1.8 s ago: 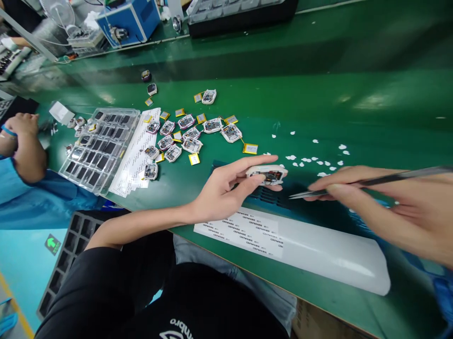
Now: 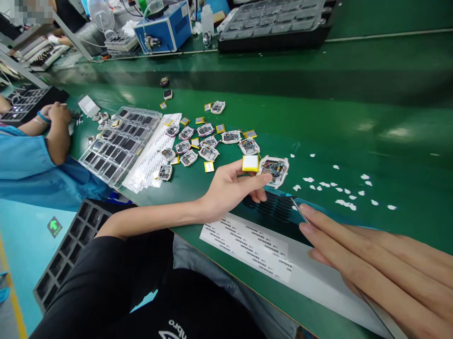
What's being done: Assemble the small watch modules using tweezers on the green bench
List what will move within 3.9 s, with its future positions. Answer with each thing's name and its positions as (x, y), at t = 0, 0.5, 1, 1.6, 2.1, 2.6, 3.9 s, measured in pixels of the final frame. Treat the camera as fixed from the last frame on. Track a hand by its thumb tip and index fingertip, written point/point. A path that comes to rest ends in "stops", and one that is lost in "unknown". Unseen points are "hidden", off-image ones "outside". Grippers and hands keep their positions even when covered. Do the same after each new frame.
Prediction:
metal tweezers: (347, 278) (333, 281) (328, 281) (327, 276) (334, 281) (341, 288) (357, 296)
white watch module with battery: (273, 171) (267, 182) (267, 188) (271, 187) (265, 184) (230, 104) (207, 103)
white watch module with battery: (218, 106) (218, 106) (218, 106) (218, 106) (218, 106) (218, 106) (183, 97)
left hand: (285, 178)/(265, 177) (298, 192)/(255, 186) (301, 197)/(257, 190) (303, 202)/(282, 181) (301, 205)/(282, 176) (238, 111)/(238, 102) (212, 95)/(209, 95)
right hand: (350, 278)/(304, 239) (326, 271)/(291, 236) (330, 268)/(287, 236) (317, 265)/(294, 237) unknown

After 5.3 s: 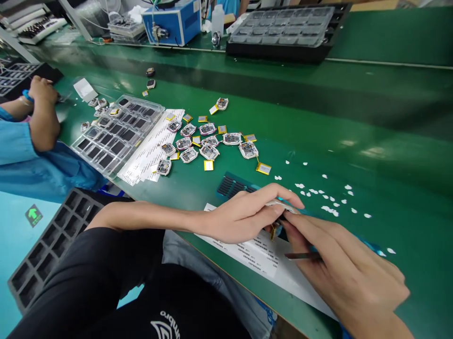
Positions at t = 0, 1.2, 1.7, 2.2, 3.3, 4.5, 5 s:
metal tweezers: (301, 255) hidden (306, 275) hidden hidden (345, 225) (342, 215)
white watch module with battery: (279, 213) (282, 226) (280, 224) (281, 228) (272, 237) (276, 239) (273, 234)
left hand: (289, 206)/(301, 210) (289, 221)/(283, 217) (285, 222)/(279, 216) (283, 229)/(281, 220) (273, 234)/(283, 239) (271, 234)/(281, 236) (273, 245)/(282, 231)

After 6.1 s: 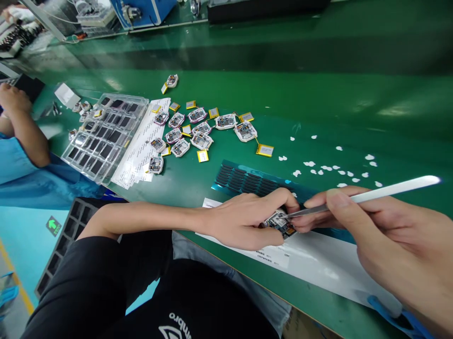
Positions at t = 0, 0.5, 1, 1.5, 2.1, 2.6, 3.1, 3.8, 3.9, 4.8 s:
metal tweezers: (362, 197) (361, 197) (372, 200) (391, 218) (372, 238) (391, 247) (414, 259) (325, 274) (324, 275) (329, 269)
white watch module with battery: (280, 223) (281, 224) (286, 226) (304, 207) (304, 235) (293, 208) (282, 179) (277, 177) (277, 179) (281, 178)
left hand: (281, 237)/(287, 219) (282, 237)/(286, 220) (288, 222)/(291, 219) (295, 198)/(297, 201) (291, 231)/(292, 228) (286, 244)/(288, 251) (277, 174)/(276, 188) (306, 180)/(257, 183) (309, 181)/(257, 185) (318, 185)/(266, 182)
right hand: (322, 189)/(299, 221) (317, 189)/(297, 219) (316, 194)/(298, 211) (347, 228)/(328, 225) (339, 239)/(303, 232) unknown

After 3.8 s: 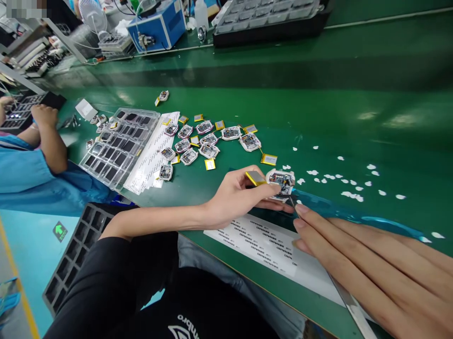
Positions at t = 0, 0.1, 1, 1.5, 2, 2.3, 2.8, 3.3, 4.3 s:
metal tweezers: (333, 278) (332, 279) (336, 272) (348, 270) (325, 290) (327, 278) (324, 278) (347, 280) (336, 243)
white watch module with battery: (281, 183) hidden hidden (279, 183) (265, 105) (252, 107) (214, 108) stops
white watch module with battery: (250, 142) (250, 142) (250, 142) (250, 142) (250, 142) (250, 142) (250, 139) (264, 144) (297, 204)
left hand: (308, 187)/(264, 190) (311, 188)/(263, 192) (319, 191)/(272, 189) (318, 196)/(272, 183) (250, 114)/(258, 94) (236, 121)/(253, 107) (236, 134)/(252, 138) (272, 139)/(264, 125) (302, 199)/(318, 196)
right hand: (318, 261)/(297, 240) (312, 262)/(293, 241) (315, 265)/(307, 240) (321, 252)/(312, 227) (294, 240)/(288, 236) (298, 237)/(297, 229) (296, 237)/(296, 230) (344, 238)/(312, 237) (338, 211)/(314, 197)

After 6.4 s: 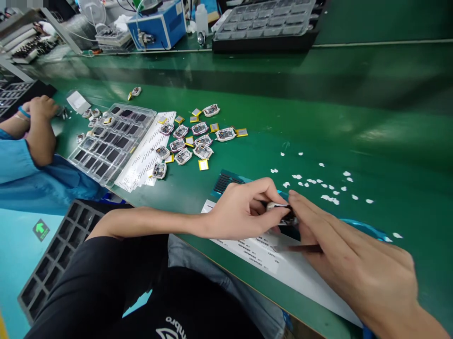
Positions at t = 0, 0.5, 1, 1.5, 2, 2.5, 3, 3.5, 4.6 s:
metal tweezers: (301, 249) (350, 217) (384, 231) (347, 208) (330, 222) (321, 218) (328, 217) (378, 222) (362, 211)
white watch module with battery: (283, 214) (286, 218) (268, 288) (266, 272) (263, 256) (270, 251) (269, 251) (296, 240) (296, 239)
left hand: (293, 216)/(276, 208) (293, 226)/(294, 221) (285, 304)/(275, 317) (274, 282)/(274, 294) (273, 260)/(273, 269) (283, 257)/(280, 258) (273, 255)/(280, 262) (286, 260)/(310, 239) (298, 258)/(306, 236)
right hand: (309, 217)/(294, 193) (295, 214)/(296, 217) outside/(376, 225) (316, 206)/(307, 220) (303, 218)/(304, 235) (290, 219)/(294, 241) (301, 221)/(298, 241) (378, 206)/(330, 227) (333, 202)/(316, 220)

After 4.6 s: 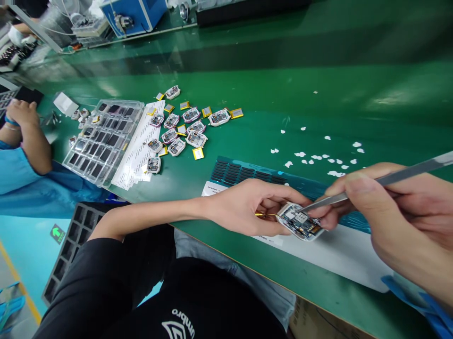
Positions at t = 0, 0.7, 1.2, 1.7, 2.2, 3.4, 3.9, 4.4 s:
metal tweezers: (375, 184) (377, 188) (356, 202) (339, 213) (345, 208) hidden hidden (372, 246)
white watch module with battery: (300, 221) (299, 220) (297, 185) (284, 170) (295, 197) (290, 223) (271, 152) (276, 156)
left hand: (302, 241)/(311, 218) (304, 235)/(316, 214) (293, 183)/(303, 180) (290, 168)/(274, 163) (300, 194)/(276, 189) (290, 223)/(293, 220) (277, 146)/(274, 162) (295, 157)/(267, 162)

